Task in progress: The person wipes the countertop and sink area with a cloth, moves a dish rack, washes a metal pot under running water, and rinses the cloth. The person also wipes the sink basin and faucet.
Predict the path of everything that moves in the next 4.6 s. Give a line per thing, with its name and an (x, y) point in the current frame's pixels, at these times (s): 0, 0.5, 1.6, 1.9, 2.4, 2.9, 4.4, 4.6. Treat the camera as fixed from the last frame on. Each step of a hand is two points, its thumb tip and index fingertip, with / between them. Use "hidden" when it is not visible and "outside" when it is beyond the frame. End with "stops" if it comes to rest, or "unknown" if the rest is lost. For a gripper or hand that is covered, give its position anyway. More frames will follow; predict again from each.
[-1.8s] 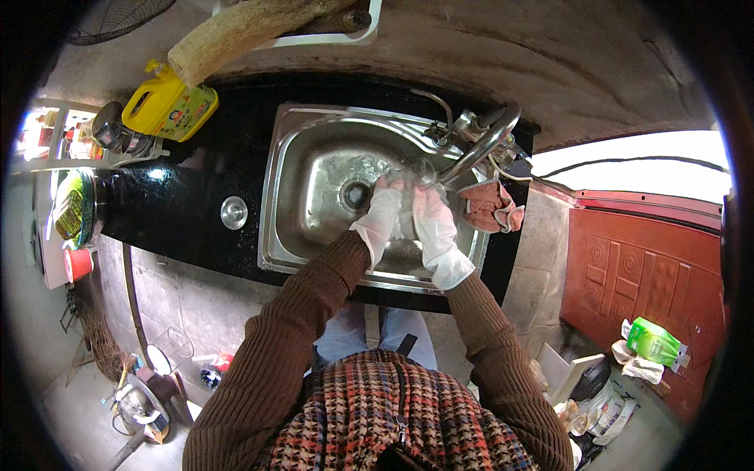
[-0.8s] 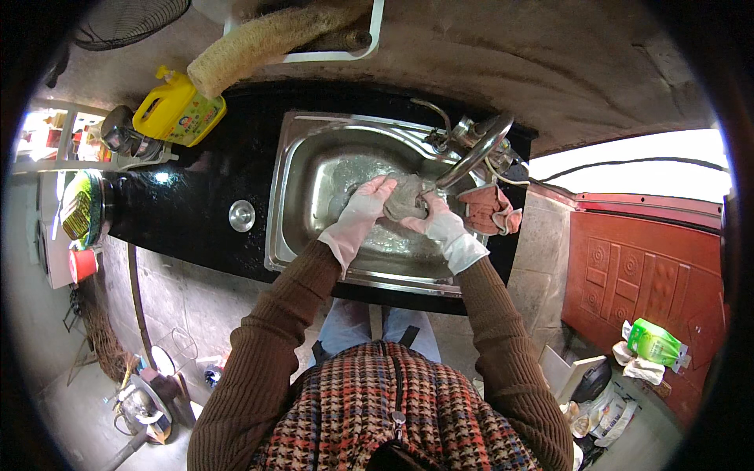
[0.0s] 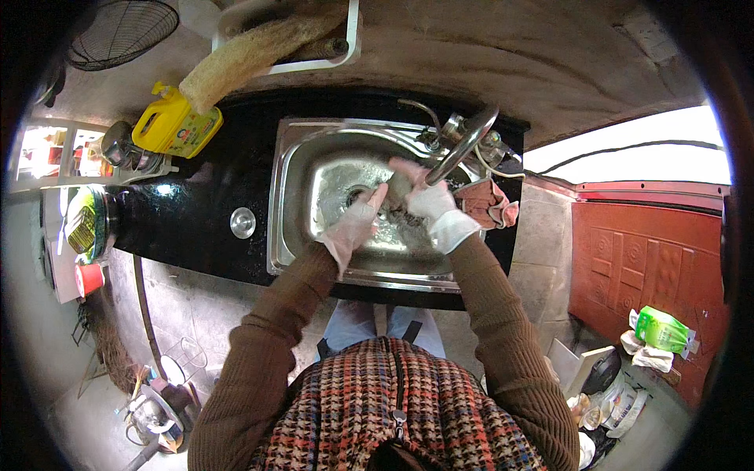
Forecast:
grey cloth: (398, 192) (411, 206) (393, 186) (410, 199) (413, 211) (394, 196) (382, 211) (331, 202)
left hand: (386, 188)/(375, 192) (390, 189)/(400, 193) (399, 197)/(409, 194) (399, 188)/(404, 186) (403, 197)/(412, 192) (391, 206)/(387, 201) (369, 198)/(360, 188) (336, 207)/(331, 195)
right hand: (407, 189)/(396, 165) (416, 175)/(402, 182) (383, 223)/(387, 224) (415, 176)/(419, 188) (421, 190)/(419, 191) (386, 191)/(392, 183) (449, 235)/(452, 219) (444, 291)/(451, 264)

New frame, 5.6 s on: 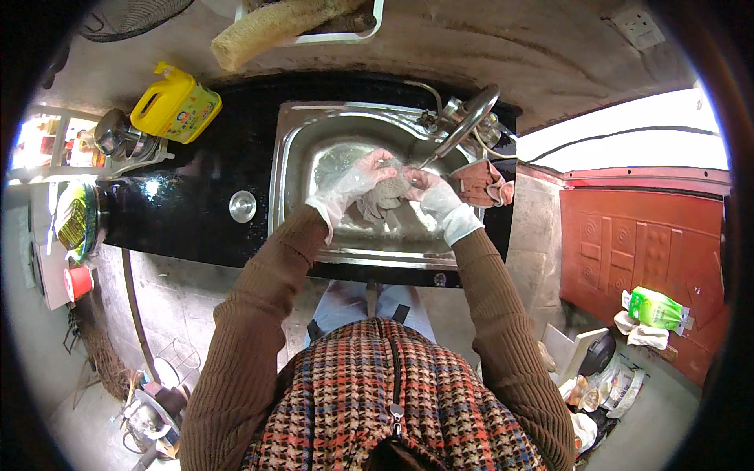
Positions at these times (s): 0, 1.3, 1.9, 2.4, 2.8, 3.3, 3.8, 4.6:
grey cloth: (384, 197) (416, 204) (413, 177) (405, 177) (391, 178) (409, 174) (397, 183) (399, 167)
left hand: (396, 172)/(395, 159) (339, 200)/(339, 198) (405, 177)/(403, 181) (392, 148)/(384, 146) (373, 148)/(365, 143) (389, 149)/(405, 161) (378, 158)/(397, 172) (402, 165)/(408, 167)
right hand: (406, 193)/(401, 173) (443, 192)/(437, 188) (433, 166)/(431, 164) (440, 162)/(440, 157) (431, 166)/(430, 157) (421, 154)/(412, 150) (402, 187)/(392, 177) (407, 169)/(409, 180)

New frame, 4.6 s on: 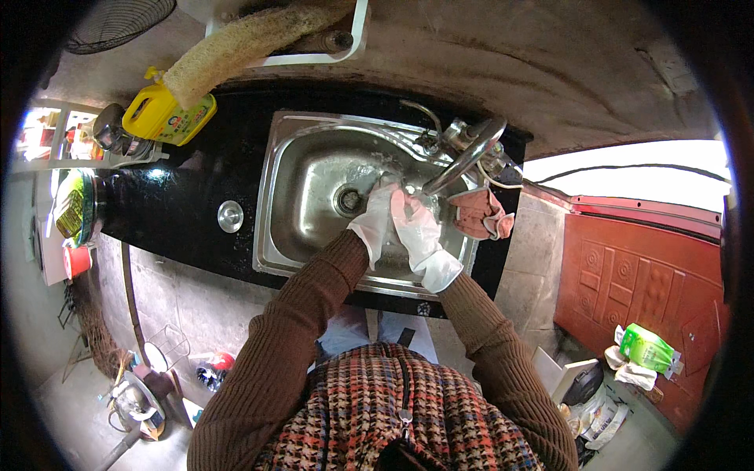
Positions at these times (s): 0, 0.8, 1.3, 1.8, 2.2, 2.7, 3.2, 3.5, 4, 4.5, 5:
grey cloth: (392, 188) (398, 206) (407, 210) (404, 223) (406, 224) (386, 203) (393, 208) (410, 226) (403, 194) (401, 214) (462, 245)
left hand: (396, 186)/(403, 189) (395, 198)/(400, 197) (395, 195)/(408, 194) (396, 203)/(405, 202) (397, 216)/(404, 209) (389, 203)/(401, 201) (384, 200)/(397, 201) (396, 199)/(410, 202) (395, 197)/(409, 195) (429, 223)/(427, 209) (463, 262)/(460, 248)
right hand: (399, 193)/(402, 204) (404, 175)/(410, 187) (404, 185)/(400, 203) (405, 194)/(409, 202) (414, 183)/(409, 183) (373, 222)/(384, 214) (392, 202)/(400, 209) (424, 192)/(413, 192) (394, 215)/(399, 208) (416, 220)/(416, 210) (447, 238)/(441, 228)

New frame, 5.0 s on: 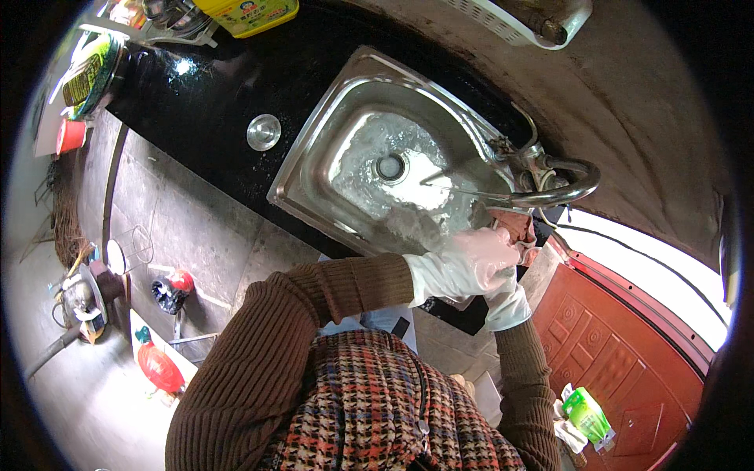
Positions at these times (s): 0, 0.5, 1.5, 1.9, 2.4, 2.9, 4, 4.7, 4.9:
grey cloth: (495, 259) (474, 233) (412, 233) (450, 202) (439, 199) (427, 184) (456, 204) (438, 191) (437, 197)
left hand: (500, 277)/(502, 264) (468, 250)/(464, 231) (428, 206)/(436, 198) (443, 168)/(442, 166) (447, 196)/(436, 168) (493, 190)/(484, 193) (452, 177)/(465, 185) (437, 178)/(449, 187) (435, 183)/(448, 193)
right hand: (476, 245)/(472, 232) (471, 248)/(464, 237) (465, 219)/(470, 197) (475, 205)/(469, 199) (496, 180)/(485, 174) (438, 186)/(452, 163) (455, 185)/(452, 196) (455, 172)/(453, 186) (418, 201)/(424, 213)

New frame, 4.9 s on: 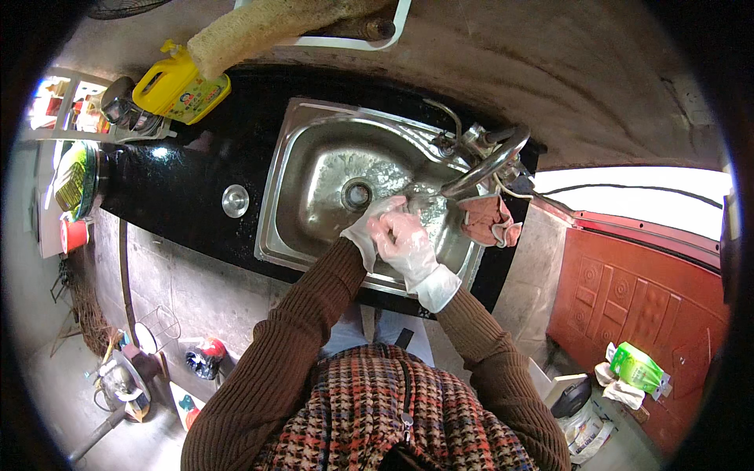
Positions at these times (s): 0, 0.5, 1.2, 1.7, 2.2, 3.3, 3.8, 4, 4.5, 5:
grey cloth: (397, 211) (395, 198) (406, 204) (415, 212) (419, 221) (436, 219) (410, 241) (424, 255) (475, 275) (443, 272)
round metal sink stopper: (234, 200) (234, 200) (234, 200) (234, 200) (234, 200) (234, 200) (234, 200) (237, 196) (240, 198) (352, 200)
left hand: (394, 198)/(411, 203) (408, 196)/(423, 209) (397, 214)/(403, 232) (406, 198)/(413, 197) (405, 202)/(421, 203) (442, 226)/(438, 221) (380, 224)/(368, 194) (249, 197)/(240, 184) (244, 202)/(239, 191) (346, 211)/(344, 203)
right hand: (376, 221)/(387, 230) (403, 205)/(405, 217) (398, 202)/(403, 197) (409, 195)/(424, 204) (439, 178)/(427, 171) (418, 241)/(414, 220) (429, 226)/(419, 231) (445, 235)/(436, 238) (501, 263)/(492, 264) (468, 263)/(461, 268)

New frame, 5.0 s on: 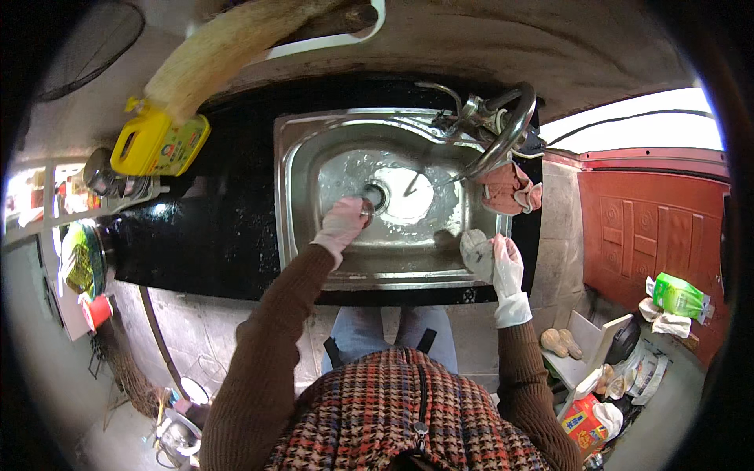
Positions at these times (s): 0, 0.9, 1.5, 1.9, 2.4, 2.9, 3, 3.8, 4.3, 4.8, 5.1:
grey cloth: (477, 253) (437, 231) (369, 213) (367, 199) stops
pink cloth: (510, 190) (510, 190) (505, 189) (468, 201) (417, 185) (431, 202) (420, 200) (440, 204) (434, 211) (419, 184) (438, 206)
round metal sink stopper: (366, 205) (380, 198) hidden hidden hidden hidden hidden hidden hidden hidden hidden
left hand: (364, 217)/(358, 209) (392, 209)/(381, 194) (365, 215)/(336, 183) (449, 191)/(448, 182) (395, 174)/(412, 177) (408, 173)/(423, 173) (406, 173)/(426, 179) (417, 182)/(430, 177) (419, 187)/(429, 184) (417, 200)/(419, 185) (377, 210)/(374, 209)
right hand: (499, 237)/(493, 244) (442, 243)/(448, 234) (518, 176)/(518, 177) (508, 164)/(485, 154) (417, 175)/(421, 180) (424, 178)/(429, 190) (426, 185)/(429, 199) (430, 169)/(422, 177) (429, 177)/(428, 175) (403, 196)/(412, 198) (454, 187)/(458, 183)

